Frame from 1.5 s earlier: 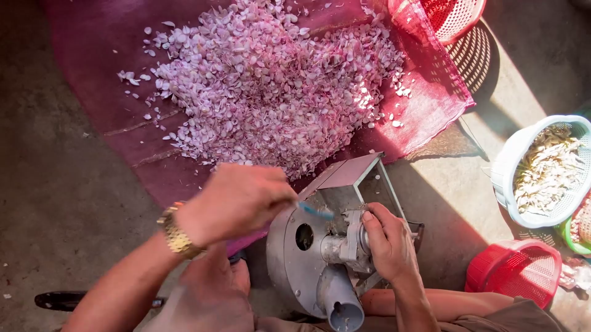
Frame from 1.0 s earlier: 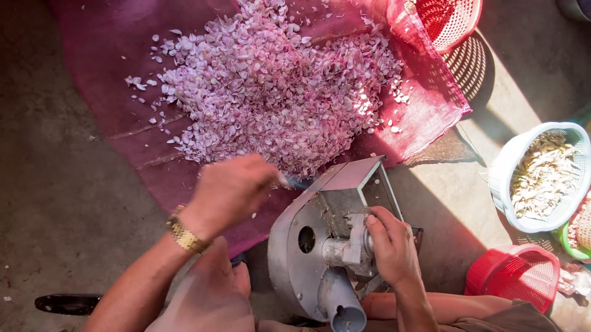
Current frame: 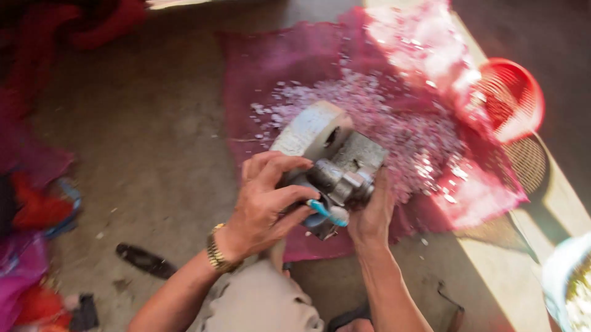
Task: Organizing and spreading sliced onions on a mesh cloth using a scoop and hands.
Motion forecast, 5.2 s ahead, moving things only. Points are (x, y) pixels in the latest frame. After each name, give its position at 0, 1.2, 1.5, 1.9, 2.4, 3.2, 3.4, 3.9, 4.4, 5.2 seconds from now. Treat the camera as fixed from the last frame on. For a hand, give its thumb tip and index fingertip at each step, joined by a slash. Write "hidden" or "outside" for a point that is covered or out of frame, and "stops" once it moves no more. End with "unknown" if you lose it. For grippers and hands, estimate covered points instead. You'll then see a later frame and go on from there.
gray metal slicing machine: (325, 164) (286, 143) (185, 155) (79, 173) (54, 190) (123, 160) stops
teal and white toothbrush: (320, 208) (244, 223) (150, 214) (49, 202) (26, 218) hidden hidden hidden hidden hidden
dark slotted knife with wooden handle: (150, 262) (150, 262) (150, 262) (150, 262) (150, 262) (150, 262) (188, 237) (313, 155) (562, 211) (450, 209)
left hand: (310, 208)/(316, 197) (224, 217)/(206, 149) (118, 201)/(82, 146) (19, 201)/outside outside unknown
right hand: (386, 175)/(370, 161) (327, 169)/(303, 156) (258, 159)/(258, 145) (373, 177)/(357, 176) (350, 195)/(334, 197) (327, 223)/(324, 220) (311, 234)/(311, 226) (346, 208)/(328, 203) (515, 249)/(513, 262) (441, 221)/(447, 224)

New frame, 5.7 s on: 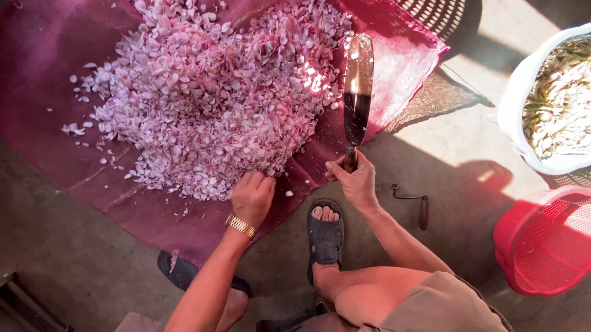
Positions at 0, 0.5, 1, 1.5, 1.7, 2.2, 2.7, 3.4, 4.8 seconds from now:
dark slotted knife with wooden handle: (356, 103) (338, 156) (329, 167) (329, 168) (327, 167) (329, 169) (326, 169) (326, 160) (323, 175)
left hand: (275, 182)/(271, 184) (226, 124)/(221, 124) (245, 146)/(248, 149) (240, 140)/(240, 137) (242, 139)/(244, 139) (270, 171)/(270, 171) (266, 174)/(266, 176) (280, 168)/(279, 161) (230, 129)/(220, 119)
right hand: (326, 161)/(337, 163) (315, 202)/(321, 204) (311, 211)/(317, 213) (311, 212)/(318, 213) (311, 213)/(317, 213) (313, 213)/(318, 213) (312, 214)/(317, 213) (327, 201)/(325, 199) (321, 213)/(321, 211)

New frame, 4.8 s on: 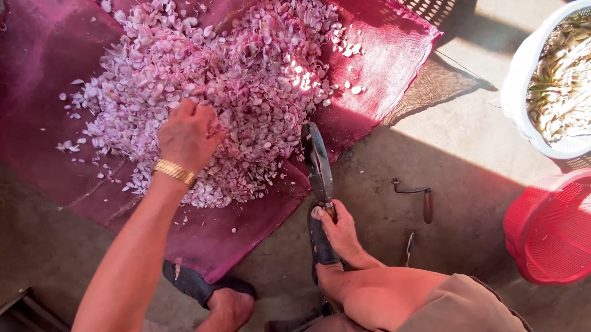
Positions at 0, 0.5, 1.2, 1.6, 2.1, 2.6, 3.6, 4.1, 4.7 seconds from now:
dark slotted knife with wooden handle: (319, 170) (323, 173) (316, 167) (326, 142) (293, 165) (294, 166) (315, 140) (333, 133) (334, 135)
left hand: (220, 130)/(208, 121) (246, 133)/(250, 133) (256, 153)/(255, 149) (260, 154)/(268, 154) (251, 151)/(257, 157) (261, 162)/(267, 165) (269, 150)/(272, 155) (286, 143)/(284, 143) (266, 139)/(277, 144)
right hand: (319, 209)/(319, 207) (318, 213)/(319, 212) (325, 206)/(323, 204) (337, 186)/(340, 181) (324, 191)/(329, 181) (325, 194)/(327, 185) (335, 176)/(342, 171) (352, 169)/(355, 166) (351, 173)/(354, 170)

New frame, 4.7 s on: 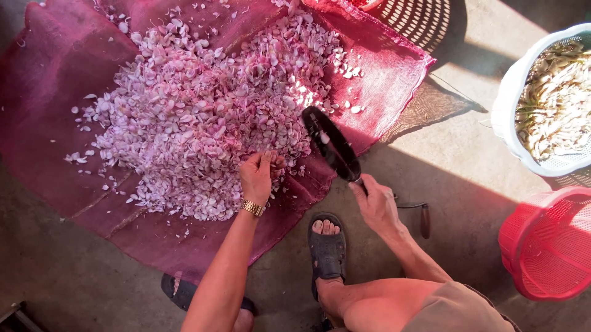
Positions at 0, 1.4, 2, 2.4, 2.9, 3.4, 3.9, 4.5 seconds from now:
dark slotted knife with wooden handle: (334, 148) (328, 154) (331, 156) (323, 164) (316, 170) (307, 179) (307, 179) (338, 159)
left hand: (269, 151)/(280, 156) (272, 149)/(274, 145) (251, 142)/(249, 144) (270, 165)/(271, 164) (269, 161)/(275, 162) (265, 163)/(279, 163) (274, 169)/(280, 175) (241, 156)/(242, 156)
right hand: (351, 185)/(354, 182) (347, 190)/(350, 187) (350, 190)/(351, 188) (344, 196)/(346, 194) (340, 201)/(340, 196) (333, 208)/(337, 199) (333, 209)/(337, 199) (355, 191)/(357, 189)

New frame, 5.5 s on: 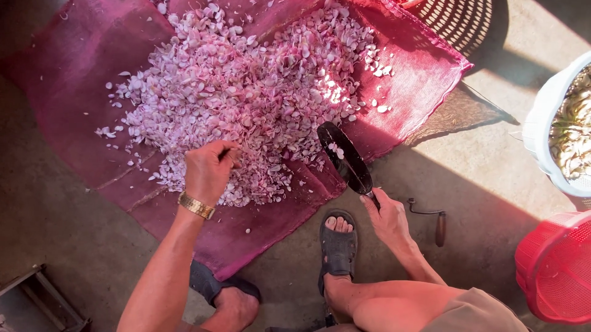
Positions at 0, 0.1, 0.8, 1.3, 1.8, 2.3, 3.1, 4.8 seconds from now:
dark slotted knife with wooden handle: (347, 163) (345, 162) (330, 171) (331, 170) (333, 168) (320, 179) (356, 153) (386, 150)
left hand: (236, 149)/(240, 148) (250, 155)/(255, 153) (293, 171)/(288, 172) (298, 172)/(301, 165) (281, 156)/(298, 156) (291, 168)/(293, 175) (292, 119)/(291, 115) (332, 143)/(346, 135)
right hand: (364, 198)/(366, 194) (362, 199)/(364, 195) (351, 206)/(352, 198) (351, 207)/(353, 198) (353, 203)/(355, 196) (347, 210)/(351, 202) (370, 190)/(373, 189) (388, 186)/(391, 187)

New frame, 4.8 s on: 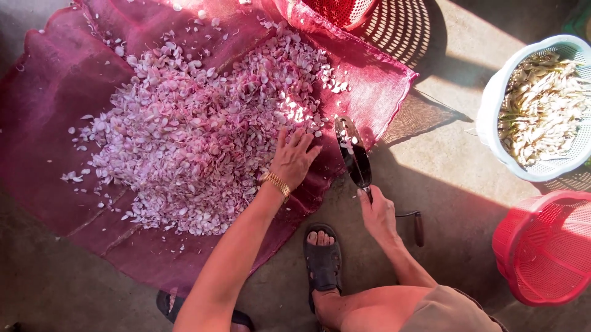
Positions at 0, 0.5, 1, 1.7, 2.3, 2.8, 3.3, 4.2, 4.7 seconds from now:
dark slotted knife with wooden handle: (354, 157) (343, 166) (341, 168) (342, 167) (341, 166) (341, 167) (337, 171) stops
left hand: (302, 156)/(315, 147) (235, 158)/(230, 138) (234, 136)/(230, 133) (247, 146)/(247, 143) (271, 163)/(271, 165) (287, 154)/(288, 157) (279, 151)/(280, 149) (242, 158)/(233, 161) (262, 175)/(259, 176)
right hand: (360, 191)/(364, 192) (352, 199)/(353, 201) (349, 202)/(352, 200) (347, 204)/(353, 199) (348, 204)/(353, 201) (346, 204)/(352, 198) (344, 208)/(351, 200) stops

